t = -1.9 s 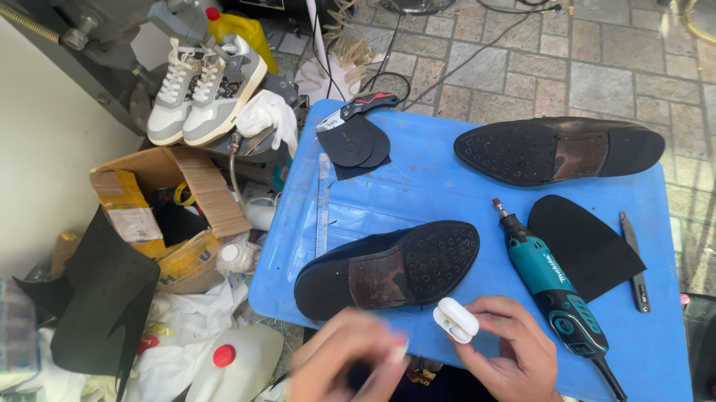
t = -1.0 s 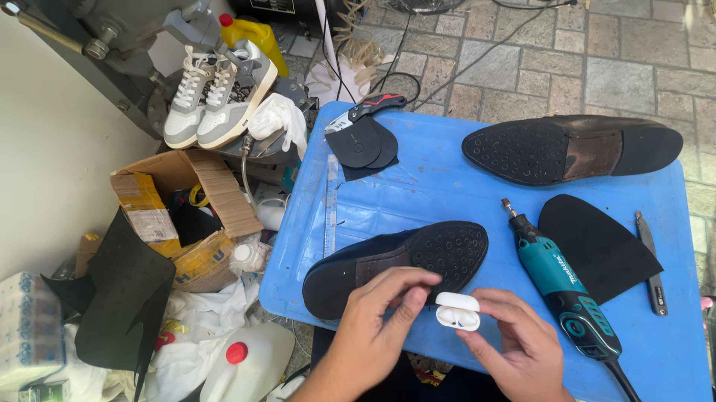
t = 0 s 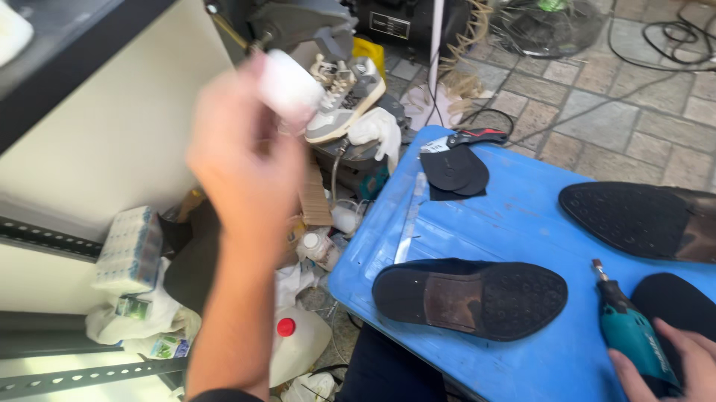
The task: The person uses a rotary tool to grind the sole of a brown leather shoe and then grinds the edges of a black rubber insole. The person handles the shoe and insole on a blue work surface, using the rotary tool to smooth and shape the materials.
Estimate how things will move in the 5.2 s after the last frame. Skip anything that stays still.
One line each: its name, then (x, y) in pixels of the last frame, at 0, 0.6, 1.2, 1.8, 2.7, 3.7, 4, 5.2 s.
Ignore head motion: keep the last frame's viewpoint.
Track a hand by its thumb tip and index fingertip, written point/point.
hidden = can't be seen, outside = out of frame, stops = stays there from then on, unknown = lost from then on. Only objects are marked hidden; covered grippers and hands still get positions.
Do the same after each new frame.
teal rotary tool: (632, 338) (660, 349) (666, 320) (595, 376) (565, 372) (586, 366) (580, 368) (573, 371)
brown leather shoe with black sole: (468, 298) (468, 298) (468, 298) (469, 285) (464, 285) (467, 283) stops
left hand: (297, 126)/(271, 95) (444, 235)/(448, 226) (618, 394)/(600, 332) (485, 334)/(484, 246) stops
right hand: (616, 360)/(665, 335) (637, 351)/(620, 321) (697, 316)/(646, 284) (565, 364)/(572, 311) (551, 361)/(566, 309) (552, 363)/(560, 310) (544, 371)/(557, 316) (547, 365)/(557, 311)

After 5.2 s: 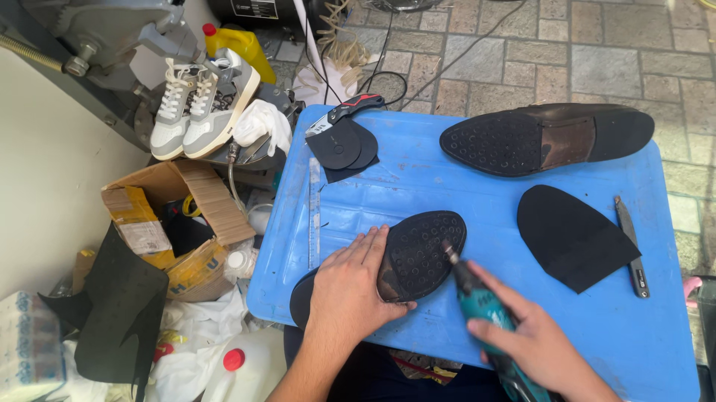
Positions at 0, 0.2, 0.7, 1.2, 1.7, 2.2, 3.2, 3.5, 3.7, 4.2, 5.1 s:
teal rotary tool: (490, 322) (483, 321) (485, 317) (480, 317) (487, 308) (486, 313) (494, 311) (494, 311) (488, 318) (492, 318) (500, 312)
right hand: (469, 322)/(471, 264) (466, 325)/(462, 263) (462, 321)/(463, 262) (457, 328)/(460, 265) (461, 320)/(469, 259) (466, 329)/(471, 270) (464, 319)/(470, 258) (464, 323)/(467, 261) (460, 324)/(459, 260) (466, 324)/(464, 262) (473, 312)/(470, 248)

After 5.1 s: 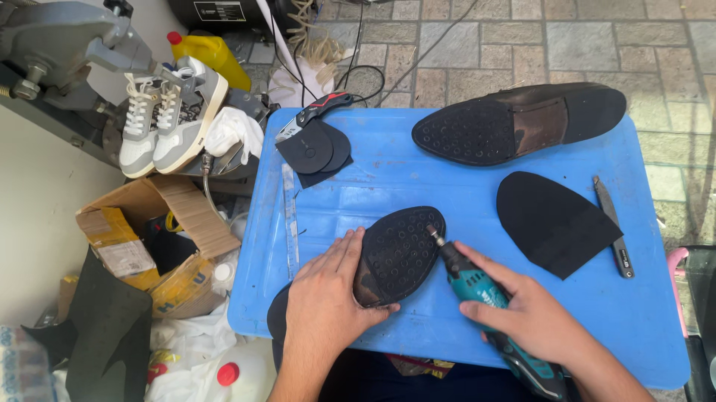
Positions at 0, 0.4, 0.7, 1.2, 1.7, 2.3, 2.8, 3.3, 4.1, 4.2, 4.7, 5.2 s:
teal rotary tool: (487, 305) (479, 306) (470, 316) (461, 314) (469, 314) (466, 304) (472, 305) (458, 301) (475, 298) (475, 306) (475, 314) (475, 308)
right hand: (458, 307)/(453, 240) (452, 316)/(449, 251) (443, 328)/(440, 261) (447, 328)/(440, 259) (456, 329)/(446, 262) (444, 328)/(439, 254) (463, 329)/(453, 258) (453, 315)/(433, 255) (474, 329)/(429, 255) (476, 330)/(432, 256) (467, 338)/(437, 264) (459, 332)/(434, 256)

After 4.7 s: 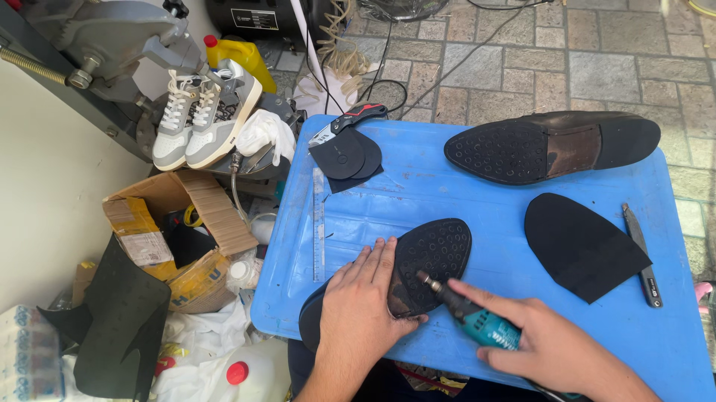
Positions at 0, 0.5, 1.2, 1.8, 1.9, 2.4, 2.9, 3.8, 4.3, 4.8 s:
teal rotary tool: (492, 329) (493, 323) (490, 325) (520, 338) (516, 342) (510, 316) (508, 320) (520, 328) (483, 326) (548, 317)
brown leather shoe with black sole: (387, 284) (388, 284) (388, 282) (401, 294) (403, 295) (404, 293) (403, 294) (400, 285) (389, 271) (390, 288)
left hand: (420, 323)/(385, 236) (420, 324)/(385, 236) (421, 323)/(384, 237) (403, 350)/(422, 253) (404, 350)/(422, 253) (408, 349)/(423, 253) (410, 351)/(420, 243) (413, 332)/(409, 243) (419, 308)/(388, 234) (385, 340)/(411, 254)
right hand: (485, 352)/(456, 279) (477, 346)/(454, 270) (475, 353)/(465, 282) (528, 372)/(466, 302) (521, 373)/(455, 304) (513, 351)/(456, 280) (515, 349)/(461, 279) (511, 357)/(482, 283) (459, 340)/(464, 266) (535, 335)/(522, 254)

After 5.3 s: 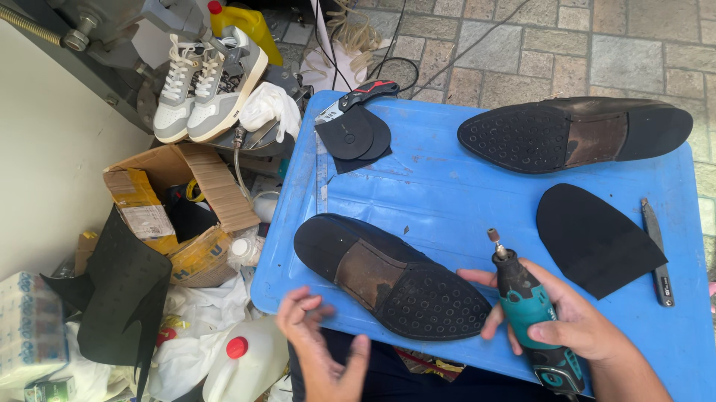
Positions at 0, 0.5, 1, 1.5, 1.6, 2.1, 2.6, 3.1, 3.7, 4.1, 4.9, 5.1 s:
teal rotary tool: (529, 315) (520, 327) (481, 322) (469, 324) (466, 327) (458, 335) (462, 330) (467, 330) (457, 346) (467, 327) (458, 315) (454, 320)
brown leather shoe with black sole: (389, 278) (399, 254) (407, 232) stops
left hand: (380, 330)/(319, 278) (412, 293)/(334, 234) (377, 253)/(377, 214) (352, 250)/(377, 216) (350, 250)/(377, 217) (349, 256)/(377, 216) (352, 257)/(378, 216) (361, 260)/(377, 216) (359, 260)/(377, 216) (349, 254)/(377, 215) stops
right hand: (537, 324)/(491, 258) (534, 338)/(481, 281) (456, 341)/(454, 277) (446, 343)/(443, 269) (444, 342)/(439, 272) (438, 348)/(434, 276) (443, 348)/(439, 279) (440, 345)/(435, 276) (438, 356)/(427, 284) (444, 344)/(441, 279) (439, 333)/(435, 264) (437, 334)/(438, 269)

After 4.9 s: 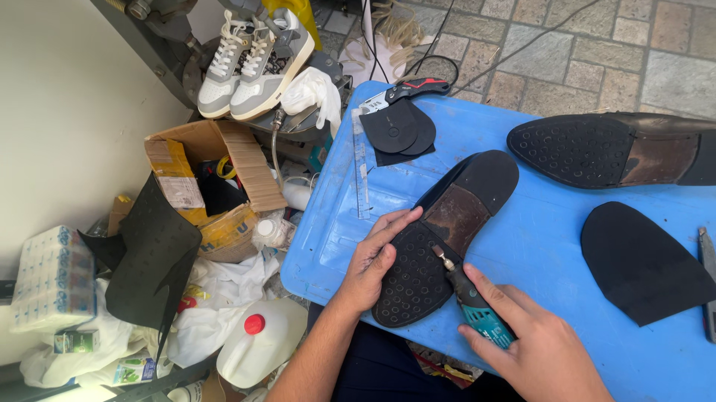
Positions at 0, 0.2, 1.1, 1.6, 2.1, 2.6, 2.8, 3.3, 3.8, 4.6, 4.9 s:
teal rotary tool: (487, 323) (482, 327) (476, 326) (481, 318) (464, 340) (454, 358) (469, 338) (483, 330) (482, 325) (490, 326) (482, 325)
left hand: (390, 250)/(418, 214) (389, 249)/(417, 214) (380, 248)/(417, 215) (356, 248)/(416, 214) (351, 249)/(417, 211) (352, 249)/(417, 212) (354, 251)/(416, 213) (354, 252)/(414, 214) (356, 252)/(416, 216) (363, 255)/(418, 216) (366, 256)/(418, 217)
right hand: (465, 338)/(466, 270) (463, 339)/(469, 275) (453, 338)/(458, 272) (457, 334)/(461, 264) (446, 349)/(441, 280) (445, 363)/(430, 290) (448, 353)/(441, 283) (456, 345)/(456, 274) (457, 335)/(459, 265) (467, 344)/(468, 275) (458, 340)/(461, 272)

